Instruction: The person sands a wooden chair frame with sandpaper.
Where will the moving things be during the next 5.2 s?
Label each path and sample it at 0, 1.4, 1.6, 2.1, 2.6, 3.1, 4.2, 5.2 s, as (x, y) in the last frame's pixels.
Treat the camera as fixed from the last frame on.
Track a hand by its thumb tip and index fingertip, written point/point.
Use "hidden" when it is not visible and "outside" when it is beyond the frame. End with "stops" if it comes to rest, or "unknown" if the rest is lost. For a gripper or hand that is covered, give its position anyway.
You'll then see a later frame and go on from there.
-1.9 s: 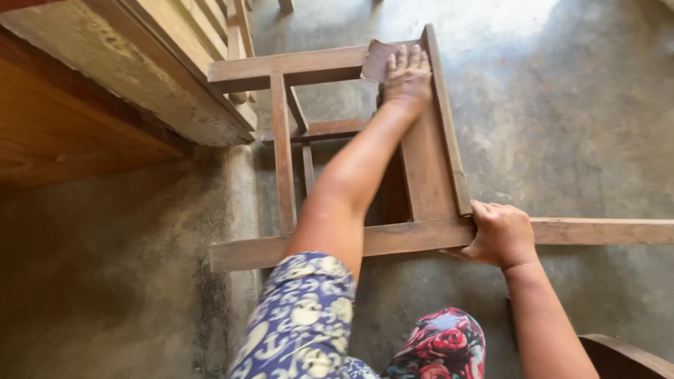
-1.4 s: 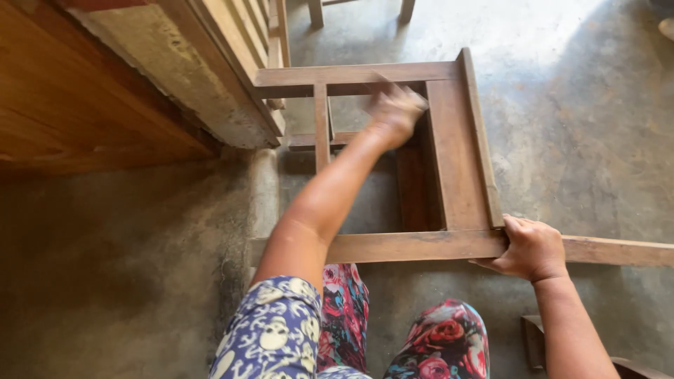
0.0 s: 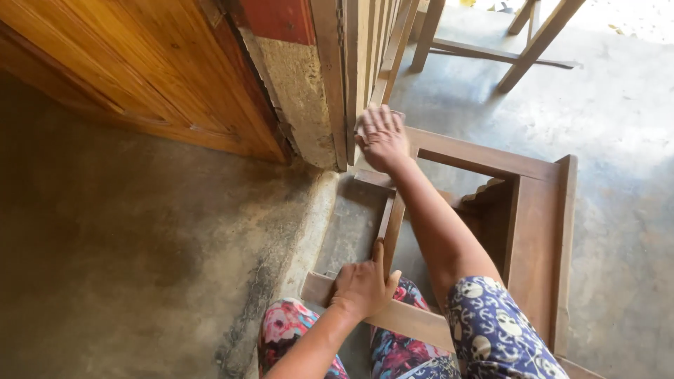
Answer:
brown sandpaper piece: (379, 122) (518, 165) (430, 136) (503, 159) (477, 147) (525, 163) (378, 127) (501, 159)
wooden chair frame: (535, 263) (523, 273) (533, 250) (536, 261) (529, 253) (511, 265) (529, 256) (513, 253)
left hand: (394, 273)/(374, 240) (395, 274)/(376, 239) (394, 274)/(374, 240) (388, 273)/(370, 240) (385, 272)/(366, 243) (383, 271)/(366, 242) (386, 275)/(371, 244) (380, 270)/(365, 243)
right hand: (357, 135)/(366, 111) (494, 183)/(499, 153) (416, 151)/(414, 126) (479, 181)/(484, 158) (456, 154)/(466, 133) (492, 167)/(513, 149) (365, 146)/(364, 120) (491, 174)/(492, 143)

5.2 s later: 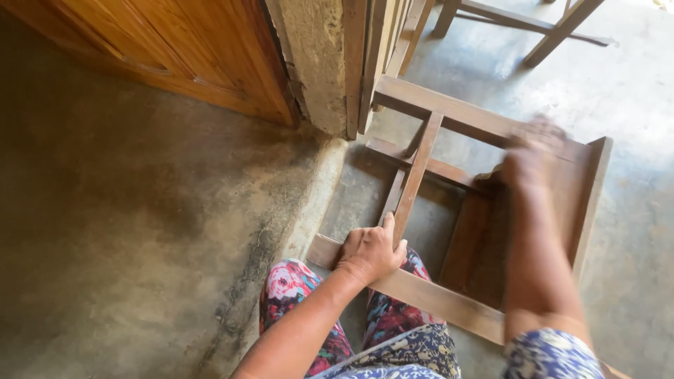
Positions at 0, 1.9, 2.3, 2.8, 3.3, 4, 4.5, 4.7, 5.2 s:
brown sandpaper piece: (541, 134) (545, 123) (443, 83) (438, 76) (589, 119) (470, 106) (469, 115) (407, 206) (416, 185)
wooden chair frame: (548, 234) (583, 239) (583, 239) (570, 226) (559, 234) (585, 228) (584, 227) (580, 227) (568, 231)
right hand: (528, 149)/(533, 115) (525, 138)/(535, 116) (449, 109)/(428, 85) (418, 98)/(419, 74) (538, 123)/(556, 100) (440, 140)/(442, 106) (446, 144)/(443, 115) (411, 221)/(394, 199) (412, 213)/(401, 184)

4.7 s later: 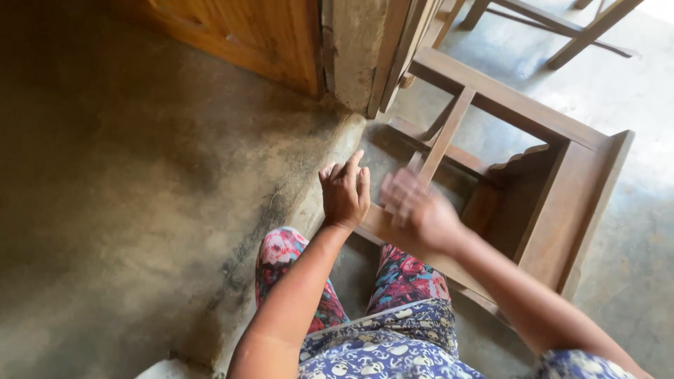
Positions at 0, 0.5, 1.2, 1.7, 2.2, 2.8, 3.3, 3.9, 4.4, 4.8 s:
brown sandpaper piece: (403, 187) (413, 168) (416, 173) (441, 160) (454, 130) (450, 123) (430, 147) (469, 104) (408, 189) (443, 130)
right hand: (406, 202)/(392, 180) (407, 195)/(399, 166) (416, 201)/(403, 179) (412, 181)/(417, 150) (425, 147)/(440, 115) (424, 151)/(428, 122) (431, 172)/(414, 144) (445, 130)/(442, 103) (408, 216)/(390, 189) (429, 147)/(428, 117)

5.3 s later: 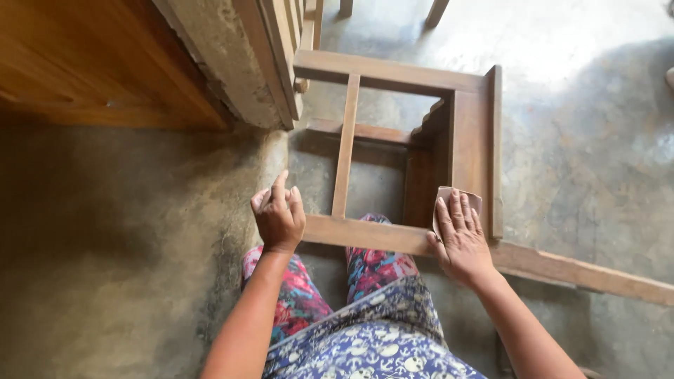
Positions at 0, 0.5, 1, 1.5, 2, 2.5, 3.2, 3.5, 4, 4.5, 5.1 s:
brown sandpaper piece: (458, 208) (472, 98) (468, 92) (464, 203) (470, 133) (469, 93) (472, 80) (471, 115) (465, 160) (472, 83) (467, 165)
wooden chair frame: (472, 158) (473, 171) (467, 165) (469, 153) (471, 158) (473, 159) (472, 152) (469, 149) (467, 145) (469, 147) (468, 138)
right hand: (429, 231)/(440, 194) (445, 114)/(461, 92) (438, 108)/(459, 81) (443, 222)/(452, 192) (448, 146)/(460, 123) (443, 107)/(461, 87) (444, 91)/(467, 72) (439, 130)/(463, 107) (433, 182)/(460, 151) (442, 100)/(465, 79) (436, 189)/(460, 160)

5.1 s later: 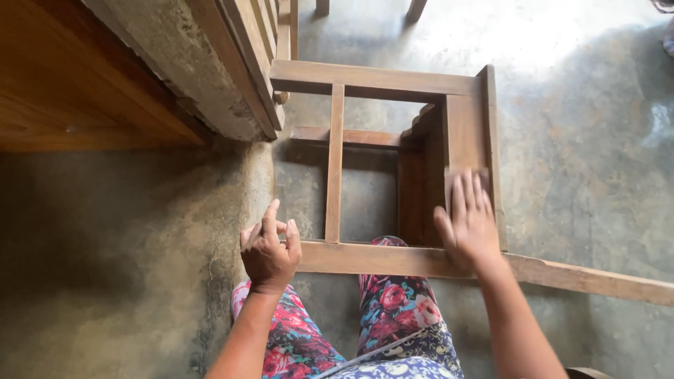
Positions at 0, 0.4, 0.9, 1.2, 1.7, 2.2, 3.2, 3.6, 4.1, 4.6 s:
brown sandpaper piece: (467, 186) (469, 86) (464, 125) (468, 106) (467, 129) (457, 244) (453, 259) (513, 264) (563, 264) (629, 289)
wooden chair frame: (467, 163) (470, 175) (466, 165) (466, 173) (469, 171) (468, 172) (470, 176) (467, 174) (468, 168) (480, 174)
left hand: (289, 222)/(277, 202) (291, 221)/(278, 200) (290, 215)/(279, 194) (291, 216)/(280, 196) (291, 211)/(281, 191) (289, 209)/(278, 190) (295, 212)/(288, 191) (294, 219)/(285, 195) (302, 207)/(301, 195) (307, 197)/(307, 188)
right hand: (435, 214)/(459, 180) (435, 108)/(460, 82) (430, 153)/(455, 120) (430, 131)/(459, 102) (429, 150)/(456, 118) (408, 275)/(441, 230) (455, 290)/(445, 255) (499, 295)/(504, 254) (552, 285)/(547, 256) (598, 296)/(627, 274)

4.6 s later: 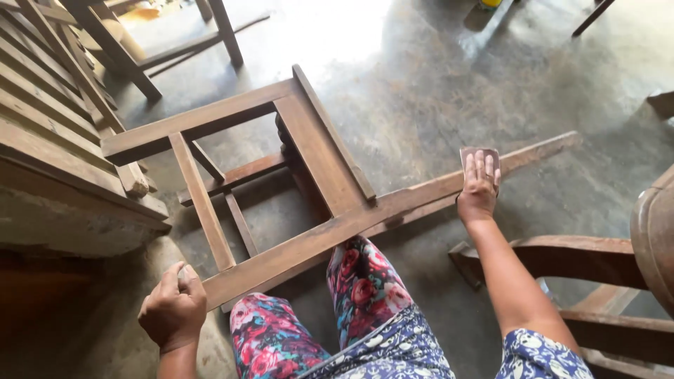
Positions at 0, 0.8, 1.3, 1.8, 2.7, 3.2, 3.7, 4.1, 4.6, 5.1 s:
brown sandpaper piece: (479, 163) (480, 164) (510, 172) (438, 187) (467, 172) (494, 179) (519, 178) (360, 242) (351, 211) (265, 213)
wooden chair frame: (320, 154) (318, 151) (314, 152) (312, 154) (308, 145) (308, 149) (310, 146) (307, 144) (308, 152) (311, 134)
left hand: (183, 274)/(179, 266) (174, 267)/(172, 260) (166, 266)/(163, 264) (163, 262)/(161, 261) (144, 254)/(146, 254) (227, 232)/(212, 228) (229, 228)/(213, 223) (228, 220)/(203, 209) (335, 234)/(344, 205) (280, 234)/(280, 210)
right hand: (468, 182)/(471, 154) (469, 183)/(473, 156) (484, 193)/(484, 164) (434, 213)/(429, 185) (466, 192)/(465, 166) (491, 195)/(485, 174) (507, 208)/(503, 172) (381, 268)/(353, 249) (373, 219)/(370, 183) (394, 174)/(406, 186)

